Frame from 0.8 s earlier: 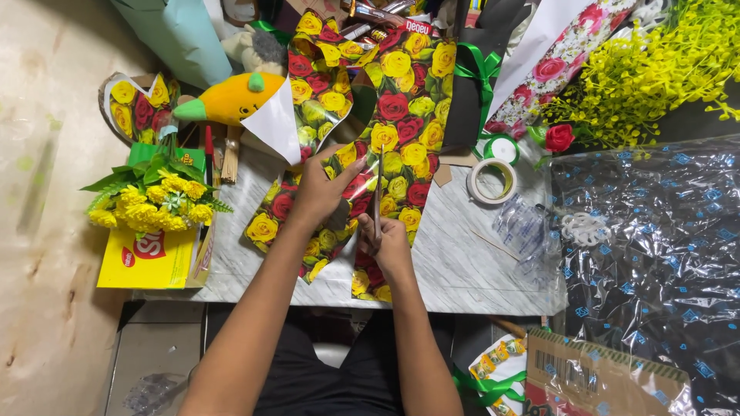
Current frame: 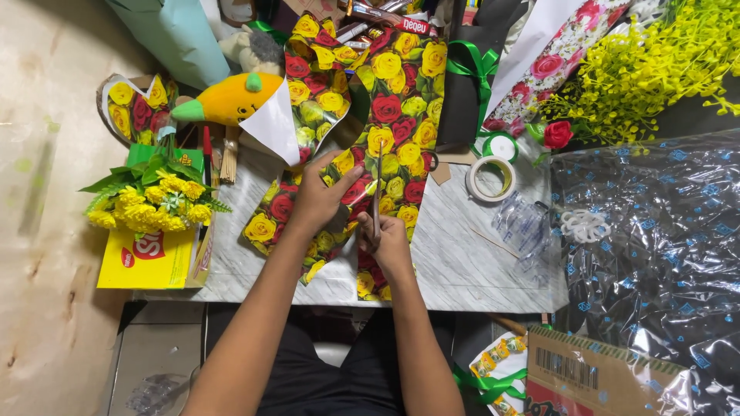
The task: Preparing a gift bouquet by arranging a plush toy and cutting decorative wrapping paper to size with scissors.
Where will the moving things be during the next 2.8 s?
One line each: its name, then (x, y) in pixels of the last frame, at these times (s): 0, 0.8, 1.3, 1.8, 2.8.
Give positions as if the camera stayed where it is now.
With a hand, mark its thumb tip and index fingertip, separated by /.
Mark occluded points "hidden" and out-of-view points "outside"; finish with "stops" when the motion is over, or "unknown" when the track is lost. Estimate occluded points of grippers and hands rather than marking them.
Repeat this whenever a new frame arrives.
yellow and red rose wrapping paper: (387, 148) (386, 157) (383, 160) (383, 161) (379, 166)
left hand: (351, 169)/(347, 159) (357, 176)/(352, 165) (356, 180)/(352, 168) (357, 183)/(352, 171) (356, 189)/(351, 174)

